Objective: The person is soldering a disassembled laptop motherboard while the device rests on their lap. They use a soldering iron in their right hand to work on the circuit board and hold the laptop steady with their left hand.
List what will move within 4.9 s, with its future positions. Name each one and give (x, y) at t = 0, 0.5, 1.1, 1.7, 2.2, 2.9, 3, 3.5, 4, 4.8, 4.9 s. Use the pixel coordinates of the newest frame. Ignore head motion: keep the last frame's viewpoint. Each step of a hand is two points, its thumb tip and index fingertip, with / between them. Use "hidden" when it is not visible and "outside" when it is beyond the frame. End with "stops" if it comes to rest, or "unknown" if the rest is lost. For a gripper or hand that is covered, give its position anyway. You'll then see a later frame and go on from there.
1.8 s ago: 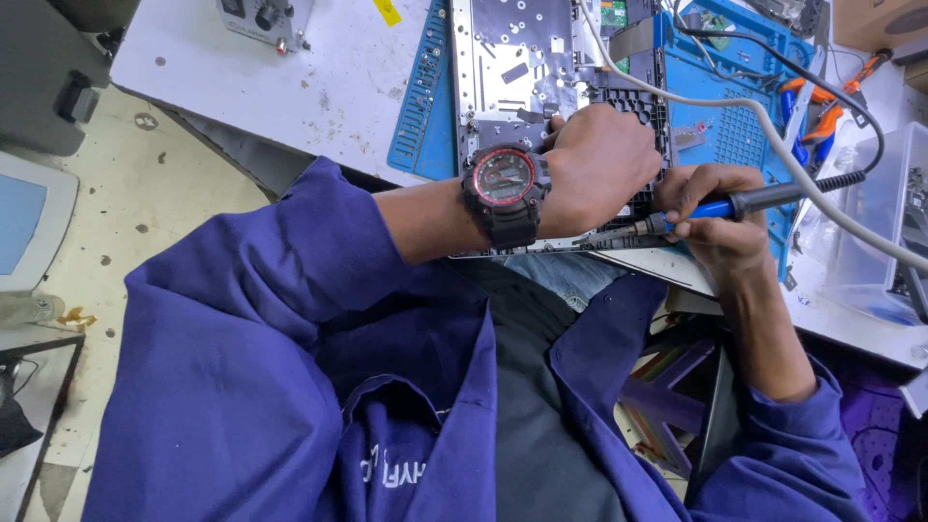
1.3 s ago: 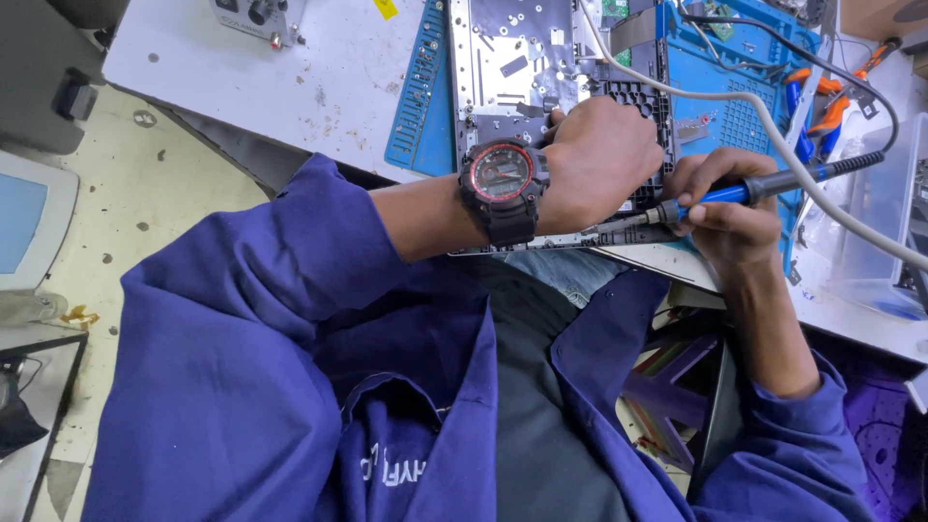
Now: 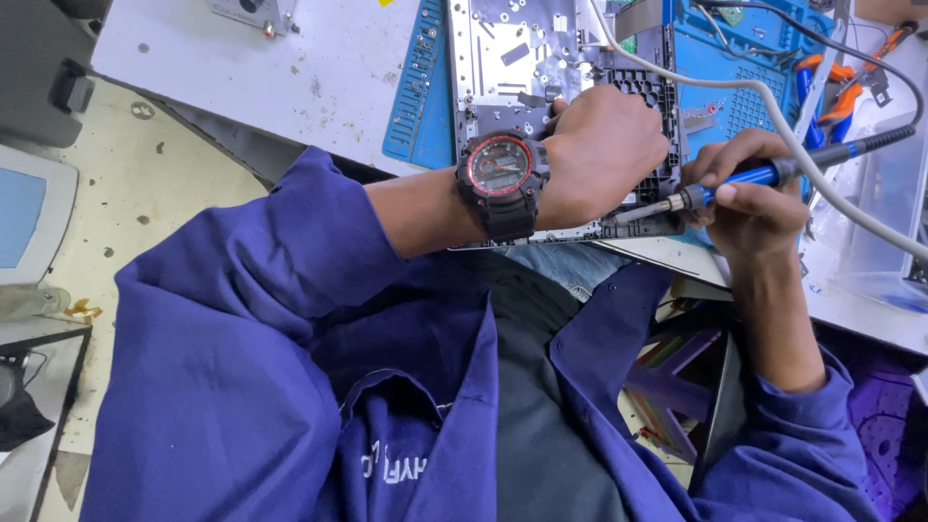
blue and black soldering iron: (747, 178) (865, 239) (648, 264) (637, 253) (808, 240) (849, 259) (843, 254) (819, 264) (793, 280) (765, 247) (767, 251)
left hand: (600, 146)/(600, 151) (592, 143)/(590, 162) (600, 131)/(603, 147) (611, 147)/(596, 164) (600, 147)/(594, 161) (582, 194)/(583, 170) (567, 194)/(581, 175) (588, 144)/(589, 173) (577, 156)/(585, 171) (587, 123)/(589, 157) (576, 129)/(586, 161)
right hand: (716, 195)/(711, 186) (799, 213)/(817, 214) (605, 267)/(626, 262) (628, 275)/(617, 260) (748, 247)/(767, 259) (889, 289)/(797, 216) (903, 288)/(796, 201) outside/(792, 205) (891, 295)/(754, 249) (721, 239)/(730, 230) (723, 246)/(733, 231)

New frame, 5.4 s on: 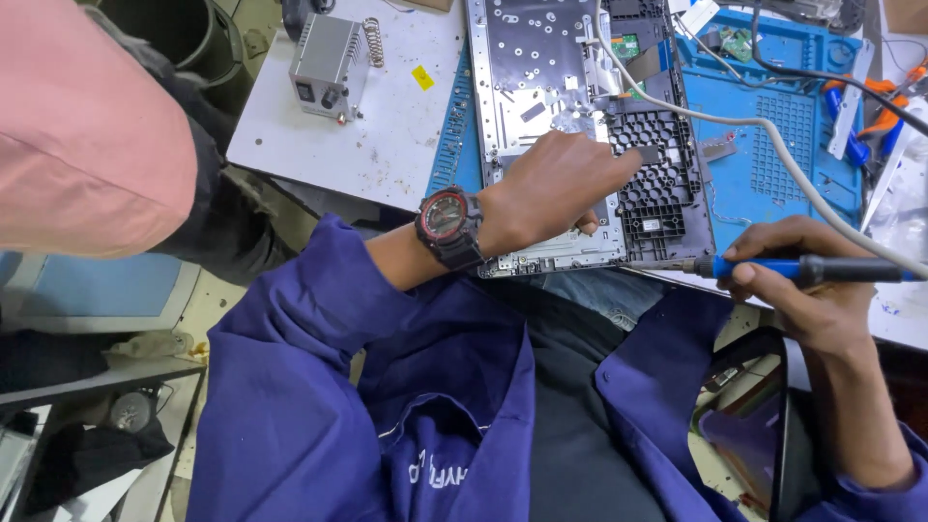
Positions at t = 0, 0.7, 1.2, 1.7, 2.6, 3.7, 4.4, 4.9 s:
blue and black soldering iron: (776, 270) (794, 282) (783, 284) (785, 289) hidden (831, 229) (855, 231) (840, 239)
left hand: (586, 213)/(614, 172) (510, 262)/(495, 254) (510, 262)/(506, 265) (503, 258)/(493, 269) (515, 260)/(505, 263) (517, 256)/(502, 266) (563, 306)/(587, 245) (619, 252)/(614, 224)
right hand: (735, 270)/(741, 254) (751, 272)/(749, 266) (744, 274)/(748, 271) (751, 283)/(748, 272) unknown

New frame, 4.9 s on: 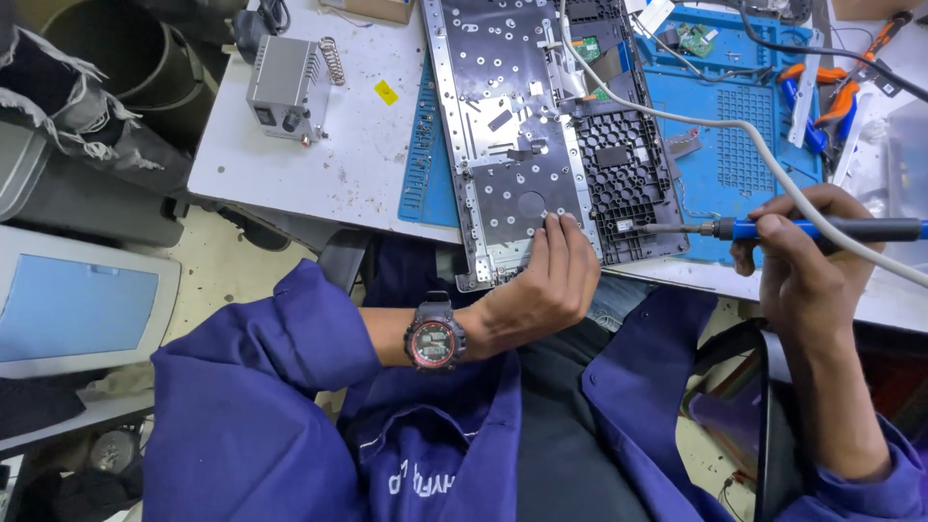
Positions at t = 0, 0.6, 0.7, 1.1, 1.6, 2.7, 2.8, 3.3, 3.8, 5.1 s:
blue and black soldering iron: (790, 231) (779, 258) (776, 258) (776, 259) (756, 264) (726, 233) (723, 232) (721, 235) (719, 238) (724, 247)
left hand: (583, 258)/(576, 231) (575, 262)/(577, 241) (578, 268)/(582, 246) (571, 267)/(575, 240) (570, 266)/(572, 244) (572, 223)/(551, 238) (575, 231)/(562, 224) (620, 184)/(617, 207) (628, 188)/(621, 205) (629, 186)/(630, 184)
right hand: (757, 218)/(769, 222) (738, 251)/(744, 241) (737, 248)/(743, 241) (734, 248)/(740, 242) (719, 256)/(725, 244) (700, 247)/(699, 231) (696, 248)/(696, 233) (693, 249)/(693, 237) (693, 256)/(689, 245) (696, 263)/(692, 252)

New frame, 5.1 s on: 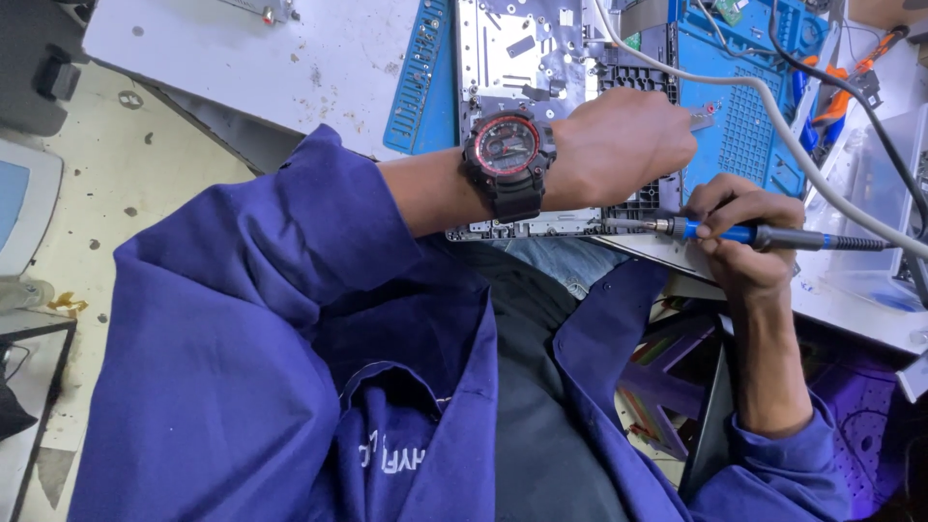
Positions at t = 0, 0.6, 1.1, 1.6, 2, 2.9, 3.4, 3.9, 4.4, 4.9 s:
blue and black soldering iron: (740, 233) (740, 226) (739, 229) (773, 215) (755, 191) (746, 192) (747, 197) (750, 196) (804, 183) (800, 189)
left hand: (646, 154)/(647, 151) (636, 153)/(633, 162) (636, 152)/(629, 166) (636, 150)/(631, 163) (627, 147)/(626, 162) (602, 175)/(619, 161) (592, 186)/(609, 172) (627, 155)/(626, 165) (638, 149)/(630, 163) (598, 174)/(621, 153)
right hand: (707, 246)/(704, 235) (711, 238)/(709, 229) (710, 244)/(706, 233) (728, 230)/(746, 208) (720, 200)/(728, 190) (708, 217)/(713, 191) (701, 218)/(705, 202) (718, 214)/(713, 202) (778, 195)/(769, 192) (768, 202)/(766, 197)

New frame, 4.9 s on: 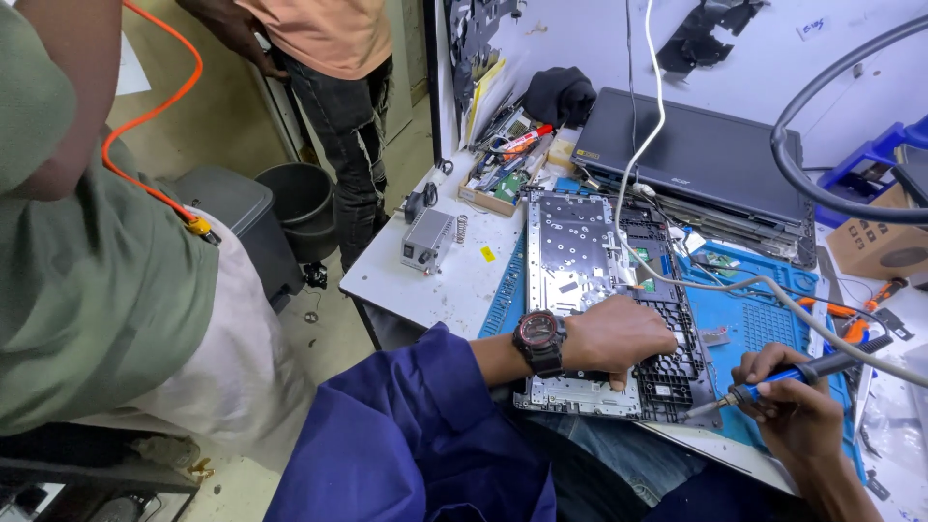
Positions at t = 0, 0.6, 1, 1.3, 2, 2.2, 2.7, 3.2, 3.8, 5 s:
blue and black soldering iron: (783, 380) (773, 381) (768, 379) (768, 380) (745, 381) (748, 376) (741, 374) stops
left hand: (631, 370)/(641, 352) (622, 389)/(633, 351) stops
right hand: (762, 390)/(760, 387) (751, 393)/(749, 388) (746, 392)/(744, 387) (748, 391)/(745, 386) (716, 386)/(718, 382) (720, 379)/(716, 372) (713, 383)/(713, 376) stops

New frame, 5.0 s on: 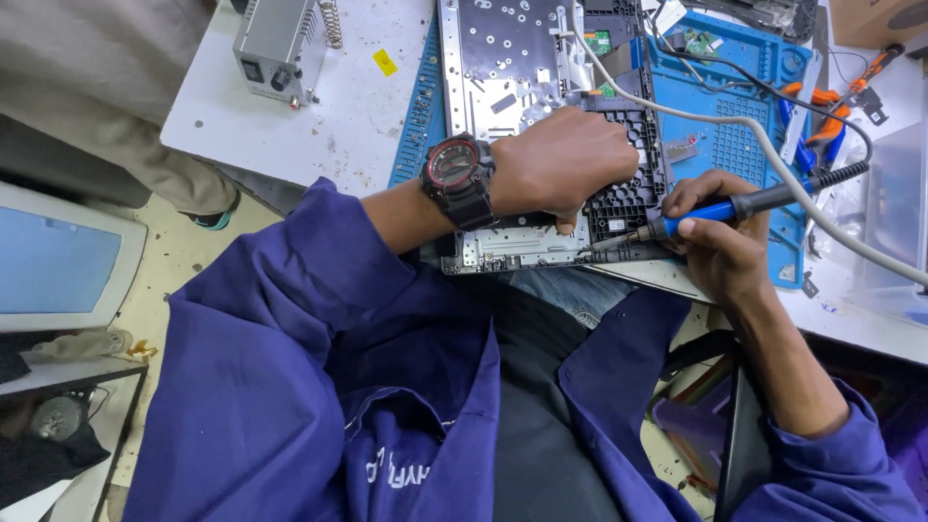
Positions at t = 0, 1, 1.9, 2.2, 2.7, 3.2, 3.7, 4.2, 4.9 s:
left hand: (570, 232)/(582, 182) (573, 231)/(583, 181) (572, 225)/(580, 179) (574, 228)/(579, 181) (572, 229)/(580, 182) (570, 231)/(579, 180) (572, 215)/(578, 182) (588, 179)/(588, 191) (562, 235)/(626, 136)
right hand: (678, 228)/(679, 216) (679, 227)/(680, 216) (679, 226)/(682, 214) (678, 226)/(681, 214) (678, 227)/(679, 216) (678, 226)/(680, 215) (677, 225)/(679, 213) (677, 226)/(680, 214) (694, 207)/(691, 202)

